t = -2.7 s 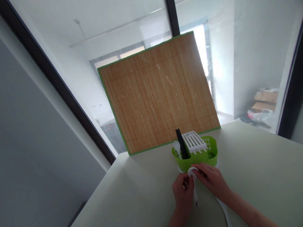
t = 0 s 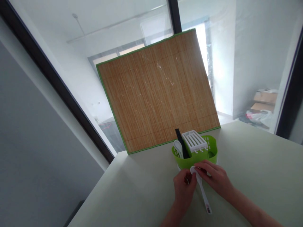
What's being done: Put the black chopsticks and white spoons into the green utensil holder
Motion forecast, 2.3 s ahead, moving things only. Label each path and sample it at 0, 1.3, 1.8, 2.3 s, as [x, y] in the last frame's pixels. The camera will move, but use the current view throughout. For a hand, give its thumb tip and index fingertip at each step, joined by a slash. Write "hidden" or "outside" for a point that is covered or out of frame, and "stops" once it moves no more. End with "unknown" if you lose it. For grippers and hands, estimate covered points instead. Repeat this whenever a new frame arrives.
white spoon: [200, 186] [176, 148] stops
left hand: [194, 174]/[195, 178] [174, 148]/[171, 146] [188, 185]/[187, 191] [193, 191]/[192, 196]
right hand: [199, 170]/[195, 167] [196, 180]/[191, 180] [195, 183]/[190, 182] [198, 171]/[196, 160]

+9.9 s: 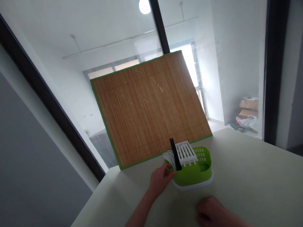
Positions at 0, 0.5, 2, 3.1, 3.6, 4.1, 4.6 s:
white spoon: [171, 160] [170, 159] [171, 159] hidden hidden outside outside
white spoon: [169, 159] [168, 158] [170, 159] hidden hidden hidden outside
left hand: [174, 172]/[171, 170] [171, 156]/[165, 147] [175, 160]/[174, 158] unknown

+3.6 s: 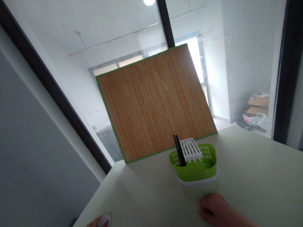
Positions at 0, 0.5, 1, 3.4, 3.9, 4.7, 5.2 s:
black chopsticks: [179, 151] [179, 151] [179, 151] [90, 207] [90, 210] [90, 220] [90, 220]

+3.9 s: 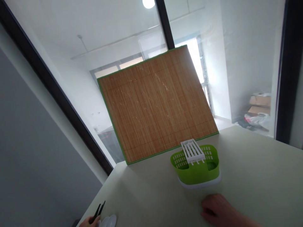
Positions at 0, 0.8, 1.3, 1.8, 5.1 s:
green utensil holder: [196, 167] [196, 167] [197, 165] [189, 165] [116, 178]
black chopsticks: [93, 212] [90, 225] stops

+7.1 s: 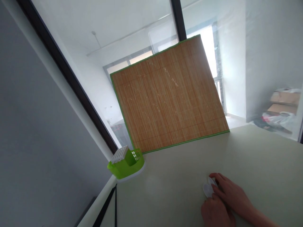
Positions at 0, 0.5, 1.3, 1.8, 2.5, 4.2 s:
black chopsticks: [105, 207] [105, 207] [108, 201] [112, 204] [120, 199] [209, 204]
white spoon: [213, 189] [225, 203] [229, 204] [229, 204] [228, 204] [228, 212]
white spoon: [208, 191] [224, 204] [228, 206] [228, 205] [227, 205] hidden
white spoon: [214, 188] [227, 204] [232, 208] [232, 207] [231, 208] hidden
left hand: [222, 209]/[217, 201] [240, 217]/[225, 197] [123, 201]/[107, 197] [109, 214]/[108, 216] [117, 209]/[121, 207] unknown
right hand: [214, 185]/[210, 178] [213, 181]/[211, 178] [213, 184]/[208, 179] [214, 182]/[210, 179] [214, 182]/[210, 179] [212, 200]/[203, 196]

